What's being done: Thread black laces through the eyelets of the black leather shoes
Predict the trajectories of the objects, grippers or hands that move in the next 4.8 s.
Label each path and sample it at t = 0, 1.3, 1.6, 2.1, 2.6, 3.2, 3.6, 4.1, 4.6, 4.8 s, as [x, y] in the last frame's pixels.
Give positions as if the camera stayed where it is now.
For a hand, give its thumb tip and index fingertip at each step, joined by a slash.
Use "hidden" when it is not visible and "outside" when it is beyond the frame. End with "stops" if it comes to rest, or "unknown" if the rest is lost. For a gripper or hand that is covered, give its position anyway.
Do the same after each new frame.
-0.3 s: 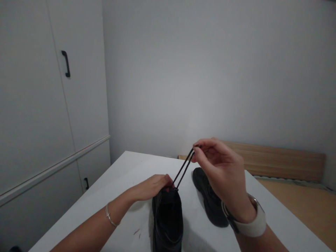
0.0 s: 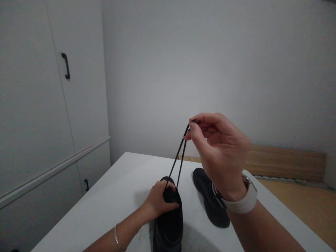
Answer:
black leather shoe: [169, 218] [168, 210] [168, 210] [168, 210] [168, 207] [169, 208] [169, 214] [167, 207] stops
black shoelace: [180, 155] [178, 176] [179, 188] [177, 189] [174, 188] [174, 190] [173, 190] [178, 183] [178, 173] [175, 172]
left hand: [176, 206]/[174, 192] [137, 132]/[140, 136] [112, 156]/[116, 156] [152, 192]/[156, 196] [154, 194]/[156, 200] [164, 193]/[166, 191] [164, 199]/[168, 197] [169, 143]/[169, 146] [185, 158]/[180, 154] [184, 160]/[180, 155]
right hand: [191, 125]/[190, 122] [229, 140]/[230, 142] [238, 171]/[241, 171] [183, 193]/[180, 197] [182, 192]/[177, 197] [176, 195]/[173, 189] [182, 191]/[173, 193] [196, 152]/[193, 153] [180, 154]/[179, 154] [181, 159]/[178, 153]

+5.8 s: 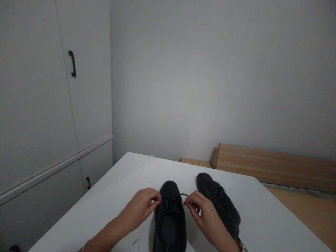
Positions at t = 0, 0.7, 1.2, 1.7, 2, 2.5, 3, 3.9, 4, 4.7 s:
black leather shoe: [170, 217] [170, 218] [171, 225] [171, 220] stops
black shoelace: [178, 197] [174, 201] [174, 200] [183, 189] [183, 189] [179, 192] [178, 199] [177, 202] stops
left hand: [159, 201]/[161, 205] [163, 203]/[170, 202] [166, 204]/[172, 205] [185, 169]/[185, 173] [186, 175]/[183, 175] [187, 182]/[183, 177] [161, 175]/[157, 179] [151, 197]/[155, 197] [149, 200]/[156, 193] [159, 203]/[159, 206]
right hand: [187, 202]/[184, 208] [181, 207]/[176, 202] [185, 201]/[175, 201] [188, 171]/[186, 173] [184, 173]/[183, 174] [182, 177]/[180, 173] [199, 179]/[197, 182] [204, 188]/[202, 190] [198, 195]/[197, 197] [192, 211]/[190, 213]

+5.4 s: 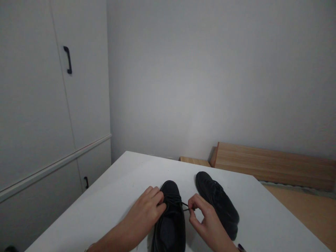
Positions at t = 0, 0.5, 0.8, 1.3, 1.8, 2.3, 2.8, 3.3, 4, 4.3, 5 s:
black leather shoe: [170, 218] [172, 218] [173, 219] [171, 224] [171, 224] [171, 224] [171, 224] [171, 224] [171, 224] [175, 227] [172, 224]
black shoelace: [178, 204] [179, 204] [179, 202] [177, 194] [180, 196] [177, 203] [175, 204] [176, 202] [180, 208] [180, 205] [177, 206]
left hand: [164, 208]/[163, 211] [165, 211]/[171, 213] [164, 212]/[173, 212] [176, 189]/[178, 195] [185, 200]/[184, 203] [174, 201]/[181, 206] [160, 199]/[156, 203] [183, 203]/[183, 203] [177, 201]/[173, 201] [175, 208]/[180, 213] [171, 204]/[171, 210]
right hand: [194, 212]/[189, 213] [189, 210]/[186, 213] [185, 208]/[181, 211] [181, 202]/[176, 202] [183, 190]/[181, 190] [177, 197]/[173, 202] [191, 202]/[191, 207] [183, 199]/[182, 204] [193, 210]/[189, 218] [188, 205]/[181, 204] [184, 206]/[180, 205]

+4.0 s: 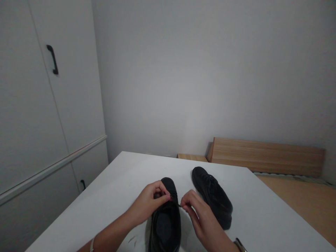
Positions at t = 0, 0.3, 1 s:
left hand: [171, 197]/[168, 197] [169, 203]/[174, 208] [165, 200]/[165, 205]
right hand: [186, 204]/[182, 212] [181, 200]/[174, 199] [179, 201]/[174, 201]

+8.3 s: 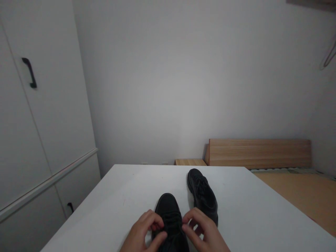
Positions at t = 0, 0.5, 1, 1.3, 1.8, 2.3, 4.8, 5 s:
black shoelace: [173, 224] [178, 222] [175, 226] [172, 222] [175, 214] [172, 238] [187, 203] [186, 191]
left hand: [165, 229]/[163, 233] [171, 220]/[165, 222] [171, 216]/[170, 228] [160, 224]/[161, 227] [162, 214]/[159, 208] [164, 222]/[163, 233] [186, 199]/[185, 200] [183, 177]/[181, 180]
right hand: [183, 223]/[184, 228] [183, 204]/[187, 210] [181, 215]/[183, 222] [183, 221]/[182, 224] [190, 209]/[188, 201] [189, 230]/[190, 239] [194, 211]/[190, 213] [191, 208]/[192, 213]

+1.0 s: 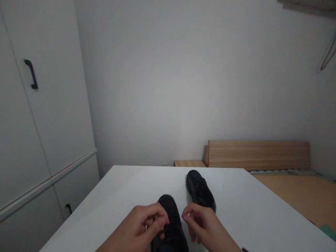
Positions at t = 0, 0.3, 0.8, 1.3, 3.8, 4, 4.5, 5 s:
black shoelace: [173, 227] [170, 223] [173, 215] [169, 239] [186, 205] [184, 192] [157, 193] [137, 227]
left hand: [169, 217]/[168, 229] [158, 225]/[160, 229] [161, 215]/[158, 209] [162, 223]/[162, 234] [185, 201]/[184, 202] [182, 178]/[180, 182] [137, 199]/[138, 202] [132, 161]/[129, 172]
right hand: [180, 216]/[182, 223] [182, 222]/[180, 225] [189, 210]/[187, 202] [187, 231]/[188, 240] [193, 212]/[188, 215] [189, 210]/[191, 215] [219, 187]/[218, 185] [163, 178]/[157, 180]

